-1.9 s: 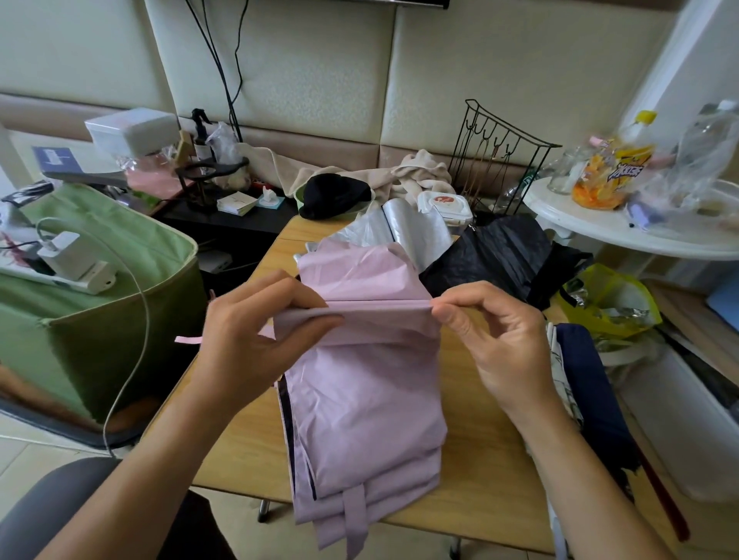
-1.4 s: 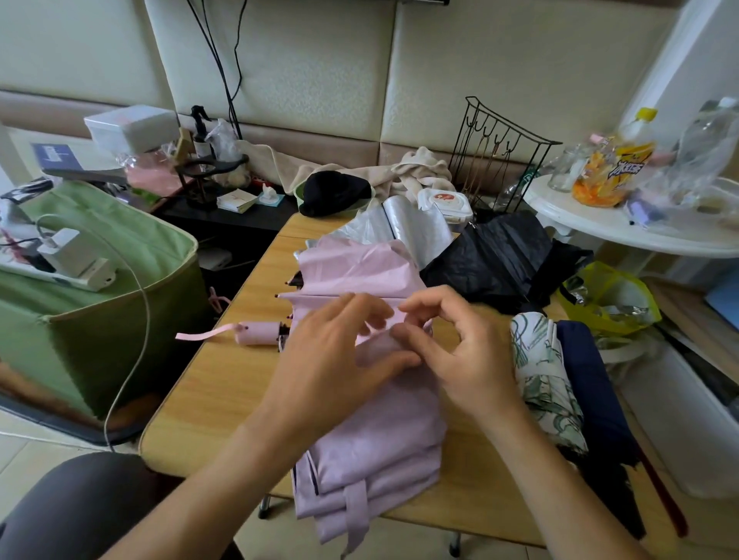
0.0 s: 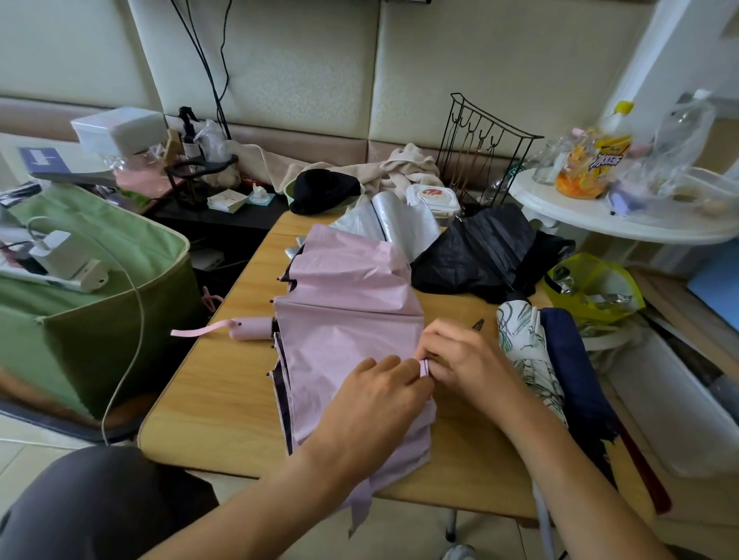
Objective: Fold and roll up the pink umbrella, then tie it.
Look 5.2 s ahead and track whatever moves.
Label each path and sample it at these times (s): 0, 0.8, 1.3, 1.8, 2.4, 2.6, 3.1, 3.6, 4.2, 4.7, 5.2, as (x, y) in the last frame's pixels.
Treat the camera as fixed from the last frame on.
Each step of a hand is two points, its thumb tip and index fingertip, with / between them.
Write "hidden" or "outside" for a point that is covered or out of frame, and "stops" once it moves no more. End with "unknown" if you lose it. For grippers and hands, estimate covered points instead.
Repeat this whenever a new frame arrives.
pink folding umbrella: (350, 337) (349, 341) (351, 342) (349, 343) (352, 330) (352, 324) (354, 307) (358, 312) (355, 310) (355, 306) (357, 324)
left hand: (408, 406)/(415, 406) (378, 416)/(385, 379) (366, 397)/(370, 377) (419, 506)/(385, 402) (366, 380)/(361, 390) (361, 348)/(358, 370) (357, 352)/(356, 338) (337, 306)/(348, 303) (326, 308)/(351, 291) (346, 350)/(358, 335) (351, 380)/(338, 396)
right hand: (422, 362)/(423, 363) (422, 360)/(404, 361) (397, 400)/(399, 393) (399, 406)/(391, 395) (427, 432)/(398, 395) (385, 391)/(405, 392) (393, 332)/(407, 349) (448, 332)/(428, 346) (429, 311)/(391, 324) (432, 272)/(395, 303) (392, 282)/(383, 309)

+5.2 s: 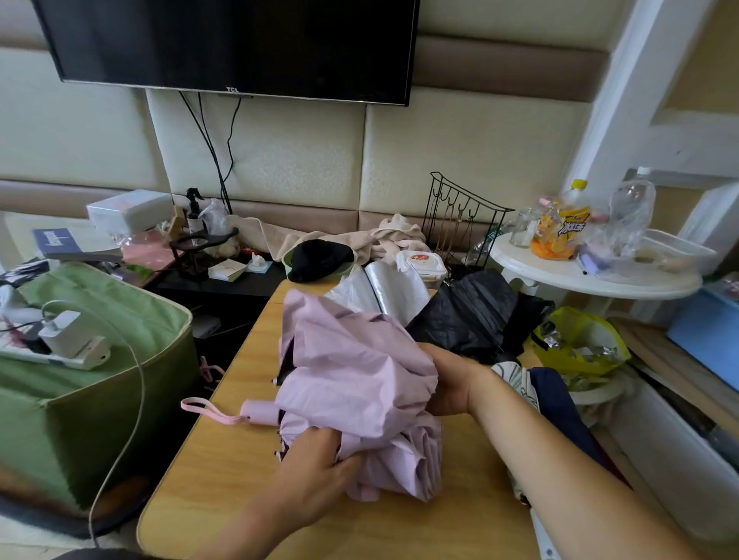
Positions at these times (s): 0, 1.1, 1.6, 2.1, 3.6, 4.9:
pink folding umbrella: (358, 395) (360, 399) (360, 380) (362, 366) (359, 398) (356, 401)
left hand: (354, 453)/(343, 471) (354, 447)/(367, 437) (356, 418)/(372, 396) (366, 420)/(366, 408) (339, 445)/(347, 423) (334, 355)/(330, 364)
right hand: (390, 351)/(382, 380) (422, 341)/(428, 379) (410, 398)/(407, 405) (425, 364)/(433, 375) (379, 462)/(379, 434) (404, 354)/(421, 341)

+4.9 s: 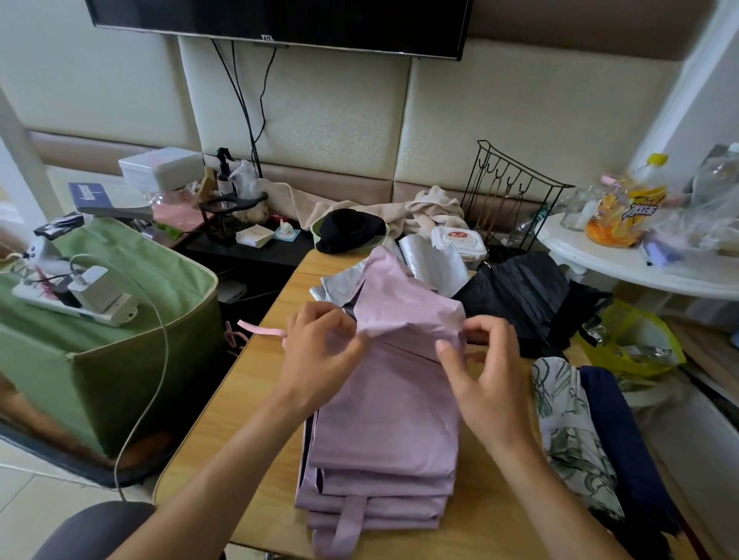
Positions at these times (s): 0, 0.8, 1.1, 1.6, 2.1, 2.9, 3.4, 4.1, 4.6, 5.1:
left hand: (363, 334)/(358, 344) (337, 318)/(326, 353) (367, 361)/(345, 367) (374, 331)/(360, 333) (357, 300)/(349, 332) (367, 325)/(341, 274) (369, 330)/(375, 309) (372, 314)/(368, 310) (364, 308)/(361, 309) (363, 311)/(359, 311)
right hand: (442, 341)/(461, 327) (443, 420)/(423, 398) (411, 404)/(416, 362) (453, 346)/(441, 341) (459, 331)/(454, 324) (459, 341)/(465, 348) (432, 357)/(431, 332) (446, 338)/(448, 339) (459, 334)/(458, 333) (444, 358)/(454, 326)

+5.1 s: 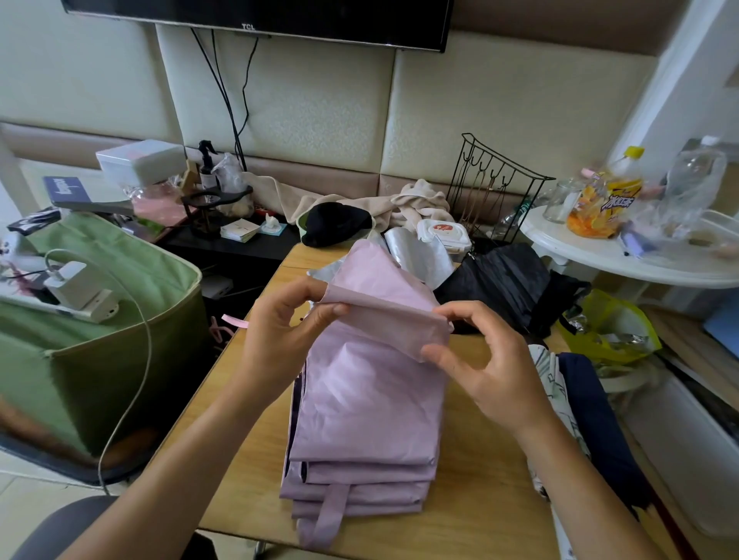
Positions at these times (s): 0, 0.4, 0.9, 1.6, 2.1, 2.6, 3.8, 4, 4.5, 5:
left hand: (345, 302)/(342, 301) (333, 284)/(330, 306) (345, 299)/(339, 303) (329, 292)/(327, 304) (370, 338)/(373, 332) (389, 357)/(382, 336) (380, 365)/(394, 322) (380, 354)/(392, 321) (389, 354)/(403, 352) (346, 389)/(363, 389)
right hand: (426, 347)/(436, 315) (427, 341)/(440, 324) (445, 345)/(448, 340) (438, 344)/(446, 339) (430, 364)/(405, 362) (424, 371)/(403, 355) (408, 370)/(409, 356) (411, 367)/(418, 346) (415, 360)/(416, 344) (424, 408)/(419, 400)

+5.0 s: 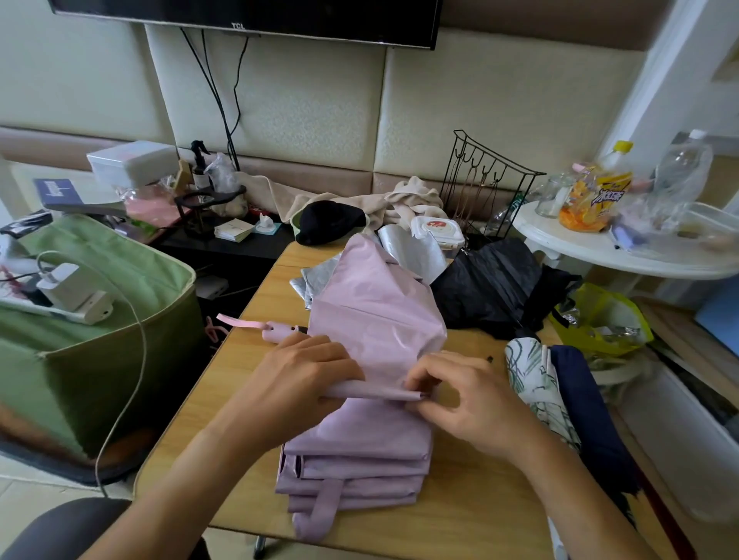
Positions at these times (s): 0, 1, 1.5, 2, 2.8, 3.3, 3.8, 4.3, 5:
left hand: (340, 384)/(357, 384) (386, 445)/(395, 377) (389, 450)/(392, 374) (391, 454)/(392, 374) (389, 414)/(406, 363) (385, 401)/(405, 357) (364, 388)/(361, 358) (322, 366)/(308, 395) (360, 365)/(347, 356)
right hand: (417, 401)/(412, 393) (412, 452)/(405, 448) (415, 364)/(422, 385) (413, 381)/(422, 398) (413, 410)/(420, 428) (401, 416)/(413, 433) (409, 421)/(424, 433) (411, 408)/(427, 425) (407, 457)/(429, 459)

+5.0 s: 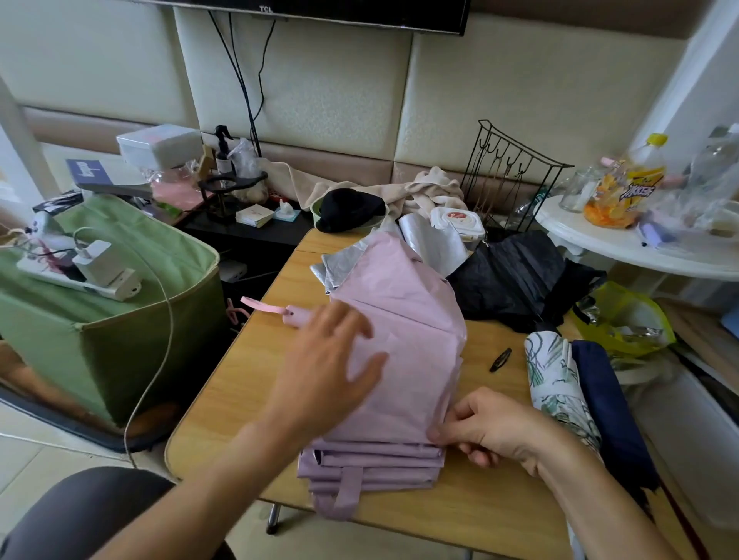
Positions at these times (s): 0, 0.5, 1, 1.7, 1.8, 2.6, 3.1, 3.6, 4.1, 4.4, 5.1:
left hand: (383, 348)/(370, 339) (410, 401)/(402, 347) (410, 399)/(402, 344) (326, 349)/(332, 347) (335, 332)/(338, 338) (365, 315)/(343, 342) (401, 385)/(354, 368) (402, 359)/(398, 350) (392, 339)/(394, 340) (391, 336)/(391, 334) (393, 333)/(382, 336)
right hand: (425, 440)/(447, 443) (447, 358)/(457, 374) (417, 316)/(425, 302) (415, 381)/(419, 365) (411, 382)/(417, 364) (435, 374)/(434, 370) (434, 360)/(439, 359) (436, 368)/(432, 366) (422, 370)/(429, 359) (432, 372)/(441, 367) (422, 373)/(439, 369)

